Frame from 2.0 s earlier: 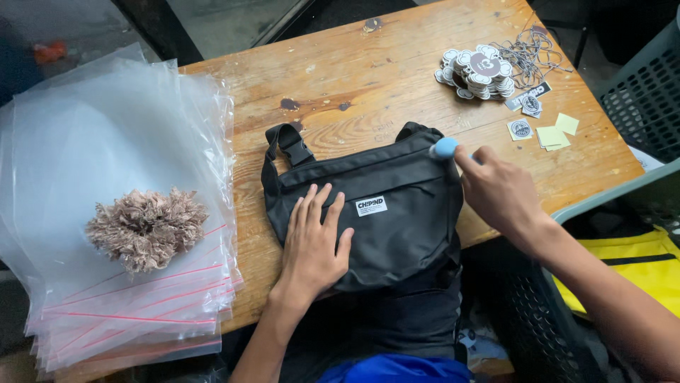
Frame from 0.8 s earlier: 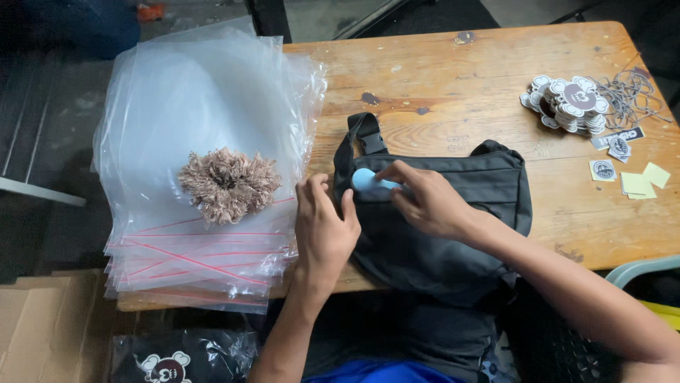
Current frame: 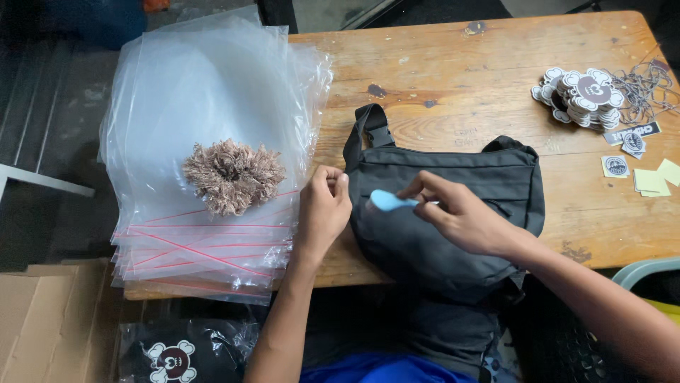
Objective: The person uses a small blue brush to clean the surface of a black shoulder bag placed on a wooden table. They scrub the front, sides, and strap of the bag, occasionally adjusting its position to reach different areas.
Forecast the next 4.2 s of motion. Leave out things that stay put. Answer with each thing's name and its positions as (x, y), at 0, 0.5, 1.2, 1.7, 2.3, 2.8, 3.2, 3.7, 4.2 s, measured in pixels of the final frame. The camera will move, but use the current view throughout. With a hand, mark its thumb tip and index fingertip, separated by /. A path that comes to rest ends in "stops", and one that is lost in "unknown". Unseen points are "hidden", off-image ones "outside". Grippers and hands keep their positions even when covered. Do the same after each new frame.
small blue brush: (394, 202) (377, 194) (417, 216) (395, 228) (464, 238) (445, 239) (448, 237) (452, 255) (477, 245)
left hand: (347, 182)/(342, 184) (358, 198)/(354, 198) (375, 212)/(344, 212) (376, 230)/(382, 245) (377, 242)/(361, 230) (398, 264)/(403, 250) (390, 252)/(401, 251) (420, 234)/(420, 238) (419, 240)/(417, 244)
right hand: (421, 214)/(407, 210) (402, 213)/(390, 202) (444, 228)/(426, 217) (424, 246)/(407, 235) (498, 258)/(469, 246) (469, 256)/(449, 240) (475, 256)/(454, 238) (479, 273)/(465, 267) (505, 268)/(482, 252)

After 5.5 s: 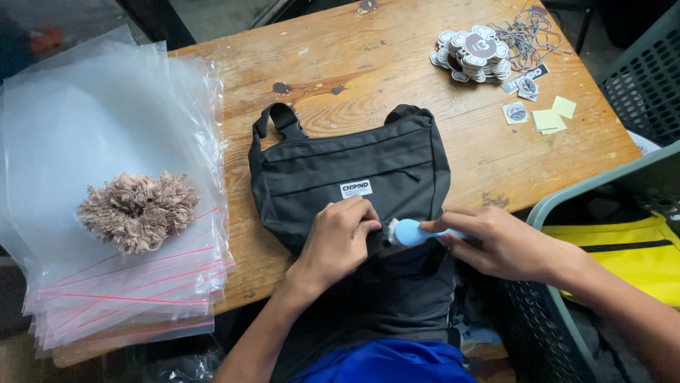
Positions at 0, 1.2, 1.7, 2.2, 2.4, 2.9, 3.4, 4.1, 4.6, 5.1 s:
small blue brush: (419, 232) (449, 213) (455, 191) (460, 160) (453, 150) (443, 135) (431, 126) outside (382, 125) (395, 29)
black shoulder bag: (354, 191) (355, 192) (360, 189) (358, 192) (359, 195) (360, 200) (358, 201) (359, 115) (317, 194) (369, 174)
left hand: (379, 226)/(373, 233) (421, 228)/(412, 216) (421, 211)/(413, 223) (419, 212)/(410, 223) (421, 220)/(412, 223) (342, 224)/(331, 194) (322, 226)/(307, 205) (264, 197)/(309, 116) (268, 212)/(284, 193) (342, 220)/(337, 203)
right hand: (447, 249)/(433, 245) (466, 227)/(456, 220) (477, 211)/(471, 206) (480, 183)/(470, 177) (468, 171)/(458, 161) (458, 156)/(451, 147) (416, 169)/(447, 155) (337, 99)/(384, 24) (395, 193)/(398, 139) (402, 92)/(421, 68)

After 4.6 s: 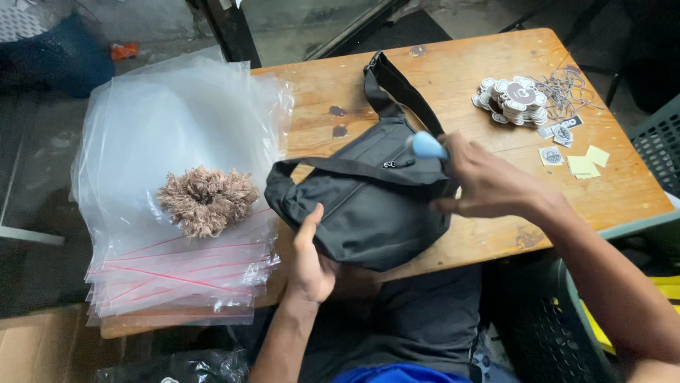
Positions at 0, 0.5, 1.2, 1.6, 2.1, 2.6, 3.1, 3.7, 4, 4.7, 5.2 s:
small blue brush: (431, 148) (459, 67) (398, 153) (388, 233) (421, 149) (418, 155) (383, 220) (398, 164) (373, 250) (416, 154) (410, 142)
black shoulder bag: (367, 202) (417, 189) (423, 197) (430, 188) (425, 197) (427, 195) (429, 185) (417, 190) (422, 184) (424, 194) (426, 192)
left hand: (323, 212)/(336, 198) (387, 228)/(380, 214) (376, 249)/(372, 223) (375, 258)/(370, 237) (368, 239)/(362, 227) (367, 230)/(359, 227) (365, 237)/(352, 227) (340, 253)/(340, 220) (338, 254)/(334, 227) (380, 246)/(380, 222) (380, 246)/(373, 212)
right hand: (437, 211)/(444, 162) (457, 120)/(477, 101) (406, 167)/(414, 164) (407, 244)/(401, 241) (434, 168)/(431, 158) (439, 175)/(426, 164) (406, 229)/(389, 215) (413, 184)/(408, 170) (390, 250)/(381, 245) (432, 168)/(426, 159) (427, 153)/(421, 141)

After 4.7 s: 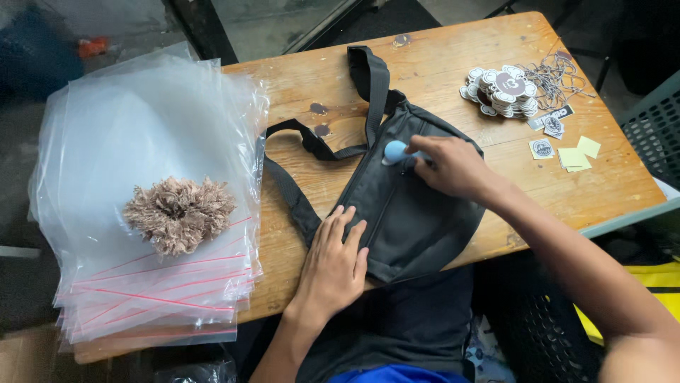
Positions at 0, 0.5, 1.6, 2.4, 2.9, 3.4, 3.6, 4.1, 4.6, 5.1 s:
small blue brush: (402, 153) (396, 140) (389, 217) (410, 177) (446, 119) (409, 236) (381, 249) (450, 246) (452, 238) (465, 222)
left hand: (366, 255)/(365, 228) (366, 254)/(358, 218) (350, 249)/(347, 217) (360, 246)/(366, 216) (360, 246)/(367, 216) (359, 246)/(365, 217) (359, 249)/(364, 218) (361, 251)/(365, 218) (410, 274)/(409, 257) (414, 236)/(406, 250)
right hand: (419, 168)/(412, 158) (414, 152)/(407, 139) (408, 232)/(399, 222) (428, 189)/(417, 184) (461, 137)/(455, 126) (425, 248)/(418, 239) (402, 260)/(394, 251) (466, 261)/(459, 247) (457, 256)/(469, 246) (462, 246)/(484, 247)

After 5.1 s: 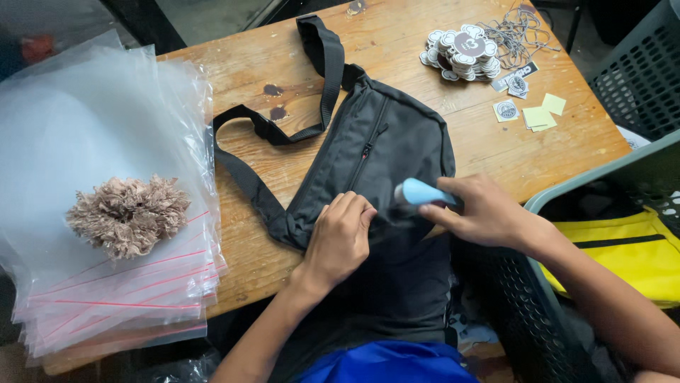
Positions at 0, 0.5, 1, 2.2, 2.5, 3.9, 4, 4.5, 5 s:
small blue brush: (428, 194) (412, 194) (412, 167) (426, 149) (426, 145) (439, 186) (433, 195) (441, 182) (454, 175)
left hand: (375, 214)/(369, 229) (372, 212)/(369, 226) (370, 215)/(367, 222) (368, 222)/(364, 230) (357, 217)/(352, 227) (366, 221)/(365, 231) (364, 222)/(366, 228) (361, 219)/(365, 224) (420, 215)/(405, 194)
right hand: (427, 218)/(448, 217) (420, 217)/(423, 206) (421, 188)/(420, 176) (437, 160)/(433, 160) (437, 156)/(429, 158) (458, 222)/(442, 208) (453, 220)/(443, 214) (456, 207)/(445, 196) (469, 190)/(466, 175)

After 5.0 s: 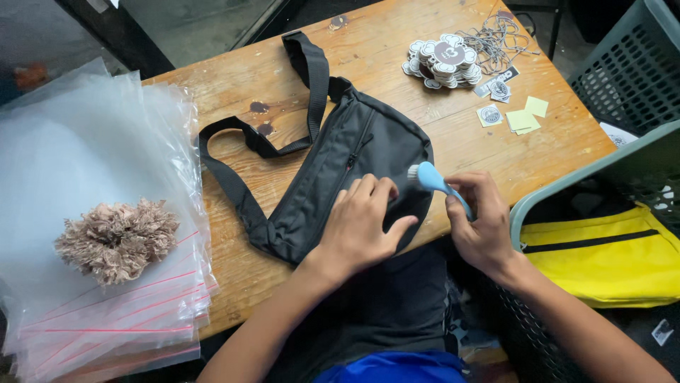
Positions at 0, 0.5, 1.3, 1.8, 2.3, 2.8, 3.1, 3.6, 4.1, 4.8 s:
small blue brush: (439, 184) (434, 193) (442, 139) (444, 152) (447, 207) (446, 122) (425, 124) (437, 170) (452, 186) (382, 226)
black shoulder bag: (356, 176) (352, 184) (351, 188) (355, 191) (356, 190) (356, 196) (360, 195) (360, 199) (365, 205) (356, 209)
left hand: (407, 226)/(392, 205) (402, 209)/(399, 212) (422, 178)/(399, 183) (411, 171)/(407, 186) (409, 176)/(401, 192) (423, 185)/(411, 196) (427, 187)/(414, 197) (412, 182)/(411, 193) (362, 214)/(366, 198) (313, 271)/(299, 239)
right hand: (455, 198)/(451, 183) (449, 203)/(444, 196) (426, 155)/(438, 172) (433, 164)/(440, 168) (465, 205)/(458, 209) (428, 152)/(437, 140) (437, 134)/(429, 124) (455, 184)/(447, 177) (466, 207)/(455, 185) (398, 244)/(396, 234)

